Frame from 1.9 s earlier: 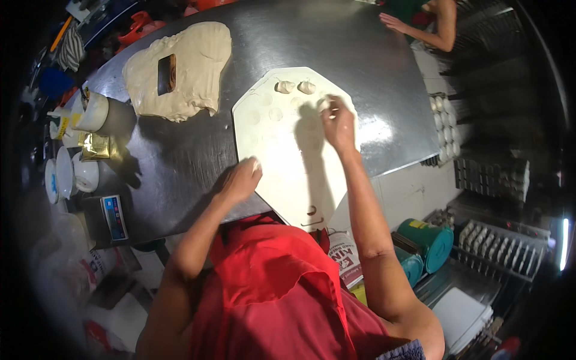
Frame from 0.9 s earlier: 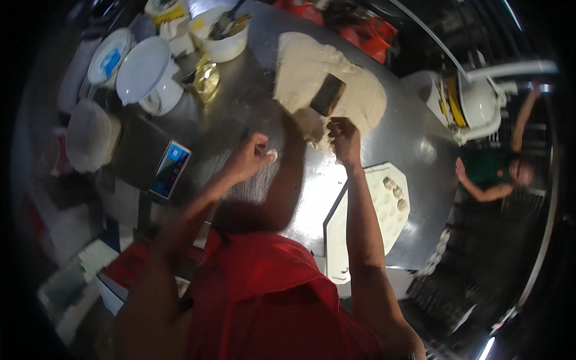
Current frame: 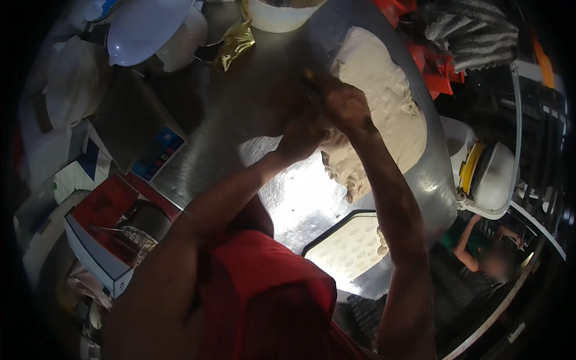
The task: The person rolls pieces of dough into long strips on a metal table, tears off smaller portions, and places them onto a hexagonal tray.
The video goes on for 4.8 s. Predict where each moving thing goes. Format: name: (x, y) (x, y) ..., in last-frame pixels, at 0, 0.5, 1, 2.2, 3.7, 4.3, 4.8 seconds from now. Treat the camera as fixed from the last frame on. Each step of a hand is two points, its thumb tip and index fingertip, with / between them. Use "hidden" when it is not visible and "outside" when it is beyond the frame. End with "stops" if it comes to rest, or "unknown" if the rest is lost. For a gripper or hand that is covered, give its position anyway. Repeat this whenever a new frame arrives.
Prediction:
dough scraper with wooden handle: (315, 83) (342, 170) (354, 202) (384, 144) stops
long dough strip: hidden (324, 147) (297, 163) (296, 201) (251, 209) (281, 172) (274, 173)
left hand: (327, 129)/(321, 110) (315, 147)/(312, 132) (265, 168)/(266, 153) (298, 218)/(303, 194) (241, 222)/(253, 213) (309, 156)/(314, 130) (295, 171)/(303, 145)
right hand: (326, 87)/(317, 75) (355, 175)/(362, 170) (350, 212)/(352, 201) (322, 182)/(315, 179) (247, 227)/(261, 216) (310, 158)/(331, 146) (294, 180)/(311, 167)

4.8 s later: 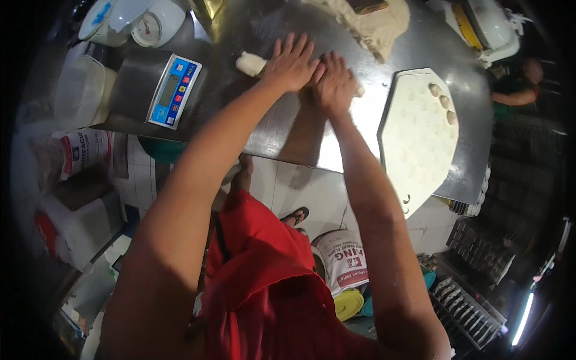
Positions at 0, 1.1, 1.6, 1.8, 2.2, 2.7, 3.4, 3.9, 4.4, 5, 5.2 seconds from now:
long dough strip: (300, 76) (300, 54) (293, 99) (296, 104) (295, 64) (295, 88) (291, 115) (288, 111) (300, 112) (298, 111) (295, 115)
left hand: (317, 61)/(310, 41) (305, 21)/(290, 0) (290, 110)/(286, 85) (307, 113)/(299, 85) (321, 30)/(306, 9) (307, 105)/(308, 79) (344, 145)/(365, 120) (339, 118)/(341, 103) (336, 120)/(339, 104) (334, 118)/(335, 102) (331, 121)/(334, 106)
right hand: (320, 66)/(328, 52) (315, 29)/(330, 16) (307, 120)/(318, 96) (325, 118)/(341, 94) (333, 46)/(344, 32) (325, 101)/(339, 84) (366, 210)/(366, 205) (442, 104)/(443, 94) (430, 92)/(434, 85) (428, 93)/(430, 83) (438, 99)/(440, 87)

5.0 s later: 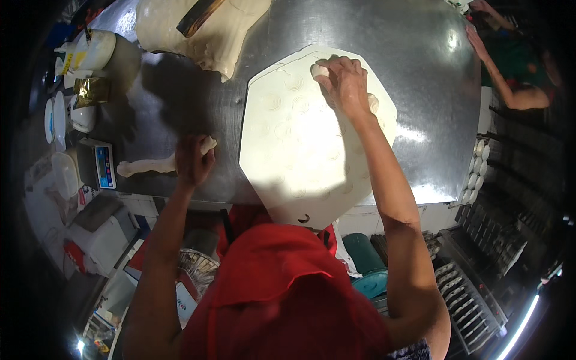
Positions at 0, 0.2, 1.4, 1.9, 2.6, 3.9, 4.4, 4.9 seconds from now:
long dough strip: (166, 165) (166, 168) (166, 166) (167, 164) (167, 163) (169, 181) (182, 166) (188, 158)
small dough ball: (373, 103) (373, 103) (372, 104) (372, 102) (360, 110) stops
small dough ball: hidden hidden hidden hidden hidden (213, 164) (212, 168) (294, 83)
left hand: (210, 150)/(204, 137) (210, 153)/(205, 140) (210, 153)/(205, 138) (210, 151)/(205, 137) (215, 146)/(210, 133) (213, 169)/(223, 152) (236, 156)/(237, 145) (223, 142)/(230, 114)
right hand: (321, 80)/(323, 65) (338, 84)/(338, 66) (369, 115)/(374, 98) (378, 110)/(372, 90) (277, 138)/(276, 127) (210, 160)/(215, 150) (209, 150)/(223, 155) (293, 86)/(310, 77)

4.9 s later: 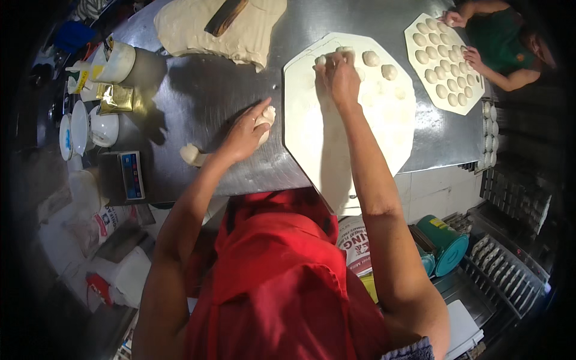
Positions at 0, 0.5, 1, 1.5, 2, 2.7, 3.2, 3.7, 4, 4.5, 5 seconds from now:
long dough strip: (229, 147) (219, 160) (224, 149) (226, 150) (233, 135) (247, 133) (254, 125) (269, 122) (283, 123) (274, 143) (282, 127)
small dough ball: hidden (278, 129) (307, 92) (306, 79) stops
small dough ball: hidden hidden hidden (274, 116) (270, 141) (334, 79) stops
small dough ball: hidden hidden hidden hidden hidden (288, 108) (271, 133) (358, 73) stops
small dough ball: hidden hidden hidden hidden hidden hidden hidden hidden hidden (311, 113) (349, 96)
left hand: (264, 126)/(268, 99) (270, 140)/(269, 135) (266, 123)/(262, 112) (255, 139)/(254, 125) (289, 118)/(287, 110) (278, 117)/(279, 103) (291, 125)/(299, 120) (283, 120)/(282, 93) (289, 132)/(284, 129) (304, 115)/(294, 112) (287, 125)/(289, 100)
right hand: (321, 66)/(333, 57) (260, 128)/(282, 129) (298, 95)/(305, 86) (262, 116)/(270, 110) (251, 135)/(264, 132) (281, 112)/(287, 102) (259, 127)/(271, 121) (328, 89)/(337, 87) (294, 106)/(306, 108) (302, 120)/(306, 110) (289, 120)/(293, 112)

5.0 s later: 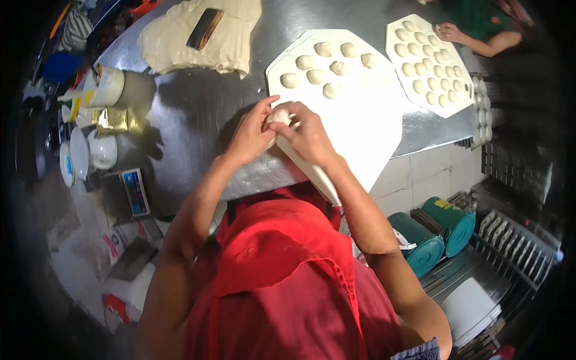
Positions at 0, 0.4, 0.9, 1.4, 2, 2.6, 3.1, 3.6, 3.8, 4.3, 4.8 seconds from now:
long dough strip: (273, 128) (270, 143) (266, 134) (262, 126) (271, 148) (290, 138) (300, 153) (237, 117) (231, 151) (223, 123) (221, 155)
small dough ball: (282, 116) (293, 114) (357, 92) stops
small dough ball: hidden hidden hidden (273, 115) (291, 129) (367, 74) stops
small dough ball: hidden hidden hidden hidden hidden hidden (333, 124) (385, 76) stops
left hand: (278, 125)/(277, 101) (287, 133)/(282, 132) (278, 122)/(279, 104) (262, 132)/(261, 118) (298, 127)/(296, 121) (295, 131)/(296, 108) (323, 141)/(316, 137) (244, 124)/(245, 110) (234, 161)/(226, 144) (237, 96)/(211, 82) (219, 162)/(221, 155)
right hand: (278, 120)/(282, 111) (278, 109)/(294, 109) (356, 95)/(360, 85) (263, 118)/(269, 112) (277, 130)/(282, 119) (306, 120)/(310, 109) (314, 119)/(327, 124) (382, 78)/(387, 73) (387, 78)/(395, 72) (350, 140)/(350, 134) (219, 161)/(227, 145)

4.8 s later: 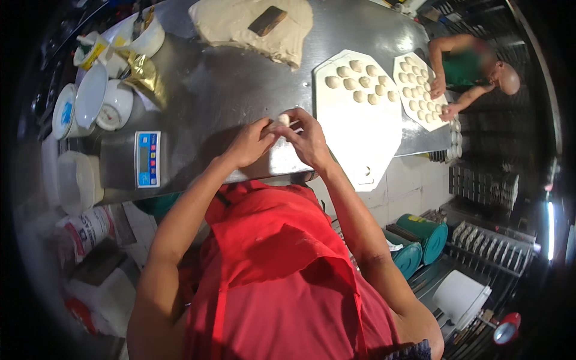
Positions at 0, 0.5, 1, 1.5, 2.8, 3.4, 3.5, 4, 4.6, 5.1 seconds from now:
dough scraper with wooden handle: (267, 21) (267, 21) (267, 21) (267, 21) (267, 21) (272, 25) (272, 26) (204, 31) (266, 123) hidden
long dough strip: (275, 127) (330, 126) (332, 141) (351, 123) hidden hidden hidden hidden hidden hidden
small dough ball: (284, 120) (358, 115) (386, 111) stops
small dough ball: hidden hidden hidden (366, 118) (400, 115) stops
small dough piece: hidden hidden hidden hidden hidden (199, 62) (209, 54) (209, 61) (202, 70) (277, 109)
left hand: (271, 133)/(270, 129) (338, 133)/(332, 129) (339, 133)/(332, 116) (354, 130)/(348, 124) (287, 132)/(281, 146) (210, 52)/(204, 57) (216, 46)/(208, 50) (215, 55)/(210, 59) (208, 64)/(209, 65) (273, 122)/(273, 87)
right hand: (277, 129)/(283, 119) (343, 115)/(346, 117) (381, 114)/(386, 109) (362, 119)/(363, 116) (361, 94)/(361, 90) (283, 29)/(283, 35) (281, 30)/(284, 36) (217, 34)/(224, 35) (274, 122)/(279, 112) (277, 117)/(276, 106)

